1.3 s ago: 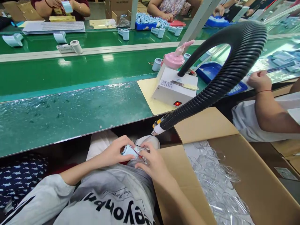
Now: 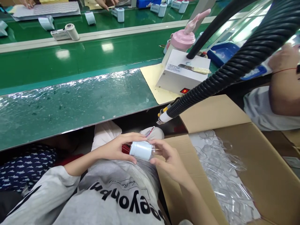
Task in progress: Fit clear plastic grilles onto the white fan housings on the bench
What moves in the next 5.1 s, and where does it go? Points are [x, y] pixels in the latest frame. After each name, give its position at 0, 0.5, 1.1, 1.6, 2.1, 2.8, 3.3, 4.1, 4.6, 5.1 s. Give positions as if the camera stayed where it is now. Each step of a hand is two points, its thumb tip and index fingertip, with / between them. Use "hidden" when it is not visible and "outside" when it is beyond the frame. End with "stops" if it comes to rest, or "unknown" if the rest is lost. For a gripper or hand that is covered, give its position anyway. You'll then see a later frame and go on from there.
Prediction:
pale blue fan housing with wires: [141, 151] [142, 151] [142, 153] [140, 148] [141, 152] [137, 98] [134, 47] stops
pale blue fan housing with wires: hidden hidden hidden hidden [79, 100] [79, 100] [79, 100] [127, 144] [134, 141] [137, 140]
clear plastic grille cover: [152, 152] [152, 153] [152, 154] [149, 150] [145, 153] hidden hidden hidden hidden hidden
clear plastic grille cover: hidden hidden hidden hidden hidden hidden hidden [143, 136] [143, 143] [144, 144]
left hand: [138, 165]/[150, 140] [138, 164]/[150, 142] [135, 167]/[149, 142] [139, 161]/[143, 139] [136, 161]/[148, 138] unknown
right hand: [148, 158]/[147, 143] [153, 147]/[148, 144] [154, 139]/[143, 147] [147, 161]/[146, 144] [146, 162]/[144, 144] [203, 140]/[202, 142] unknown

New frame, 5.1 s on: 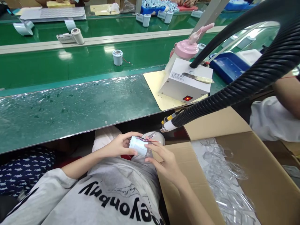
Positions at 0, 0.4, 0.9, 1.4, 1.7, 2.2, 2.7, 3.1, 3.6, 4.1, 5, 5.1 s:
pale blue fan housing with wires: [139, 146] [140, 151] [141, 154] [140, 156] [140, 152] [143, 155] [131, 137] [119, 126] [120, 138] [131, 142] stops
clear plastic grille cover: [148, 152] [150, 154] [151, 157] [152, 159] [152, 158] [156, 161] [166, 160] [171, 157] [186, 167] outside hidden hidden
left hand: [140, 155]/[144, 136] [138, 165]/[148, 141] [135, 168]/[149, 144] [135, 169]/[149, 145] [136, 167]/[147, 141] [137, 169]/[149, 143] [135, 149]/[136, 130] [121, 122]/[127, 124] [126, 134]/[130, 132] [141, 137]/[142, 142] [143, 134]/[144, 138] unknown
right hand: [146, 157]/[143, 145] [148, 160]/[147, 147] [151, 156]/[148, 147] [153, 147]/[147, 151] [154, 146]/[147, 150] [162, 152]/[152, 152] [183, 155]/[170, 157] [190, 158]/[175, 156] [215, 176]/[188, 169] outside [236, 197]/[233, 208] [247, 196]/[234, 202]

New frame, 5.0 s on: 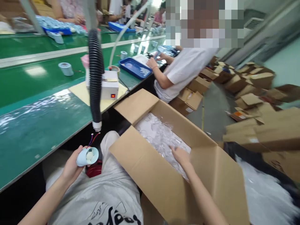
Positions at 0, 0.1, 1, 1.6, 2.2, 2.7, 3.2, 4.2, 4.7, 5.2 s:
pale blue fan housing with wires: [88, 156] [87, 157] [86, 163] [81, 164] [90, 151] [99, 136] [99, 137] [90, 138] [96, 150] [84, 157]
clear plastic grille cover: hidden [177, 145] [95, 159] [93, 162] [101, 151] [108, 139] [107, 140] [162, 159] hidden hidden
right hand: [170, 145]/[173, 153] [171, 141]/[170, 149] [91, 153]/[96, 160] [90, 171]/[87, 157] [96, 158]/[98, 145] [104, 144]/[108, 135] [104, 144]/[108, 135] [158, 159]/[164, 154] [190, 170]/[189, 174] [177, 152]/[181, 163]

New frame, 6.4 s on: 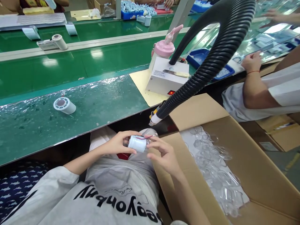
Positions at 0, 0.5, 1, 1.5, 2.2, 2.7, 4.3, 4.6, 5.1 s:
pale blue fan housing with wires: [137, 144] [136, 148] [136, 151] [136, 153] [136, 148] [145, 130] [133, 150] [116, 119] [86, 64]
clear plastic grille cover: [147, 148] [145, 151] [146, 153] [146, 155] [145, 151] [149, 135] [137, 153] hidden hidden
left hand: [138, 155]/[144, 137] [134, 163]/[142, 137] [133, 164]/[143, 140] [131, 165]/[143, 142] [133, 160]/[139, 139] [142, 137]/[145, 120] [127, 150]/[132, 137] unknown
right hand: [145, 151]/[145, 148] [142, 157]/[143, 145] [144, 154]/[143, 144] [148, 145]/[142, 147] [150, 143]/[138, 147] [150, 135]/[147, 127] [138, 155]/[136, 142] [202, 156]/[198, 153] unknown

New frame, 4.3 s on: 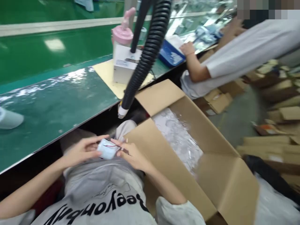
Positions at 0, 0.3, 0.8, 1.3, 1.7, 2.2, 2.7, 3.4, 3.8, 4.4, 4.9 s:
pale blue fan housing with wires: [108, 149] [81, 122] [16, 57] stops
pale blue fan housing with wires: [10, 119] [10, 119] [10, 119] [67, 133] [104, 148] [111, 146] [109, 146] [109, 150] [110, 151] [109, 153] [107, 149]
clear plastic grille cover: hidden hidden hidden [139, 139] [118, 140] [118, 145] [118, 148] [118, 148] [119, 150] [119, 152] [117, 150]
right hand: [115, 152]/[112, 139] [171, 135]/[168, 132] unknown

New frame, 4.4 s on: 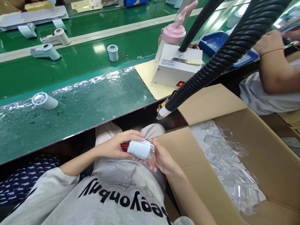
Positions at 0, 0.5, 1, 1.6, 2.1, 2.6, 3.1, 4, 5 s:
pale blue fan housing with wires: [140, 149] [138, 144] [149, 127] [146, 123] [148, 135] [148, 140] [149, 141] [172, 160] [167, 162]
clear plastic grille cover: [150, 151] [150, 149] [159, 134] [155, 129] [161, 142] [163, 148] [165, 151] hidden hidden
left hand: [136, 161]/[147, 141] [138, 155]/[142, 135] [151, 132]/[151, 119] [148, 128]/[148, 115] [145, 146]/[151, 124] [145, 153]/[149, 128] [150, 144]/[149, 131] [171, 174]/[179, 153] [163, 174]/[176, 156]
right hand: [151, 136]/[140, 147] [148, 153]/[148, 143] [148, 137]/[158, 130] [145, 133]/[154, 125] [152, 144]/[160, 137] [155, 150]/[161, 145] [152, 154]/[163, 141] [236, 214]/[246, 199] [184, 174]/[186, 152]

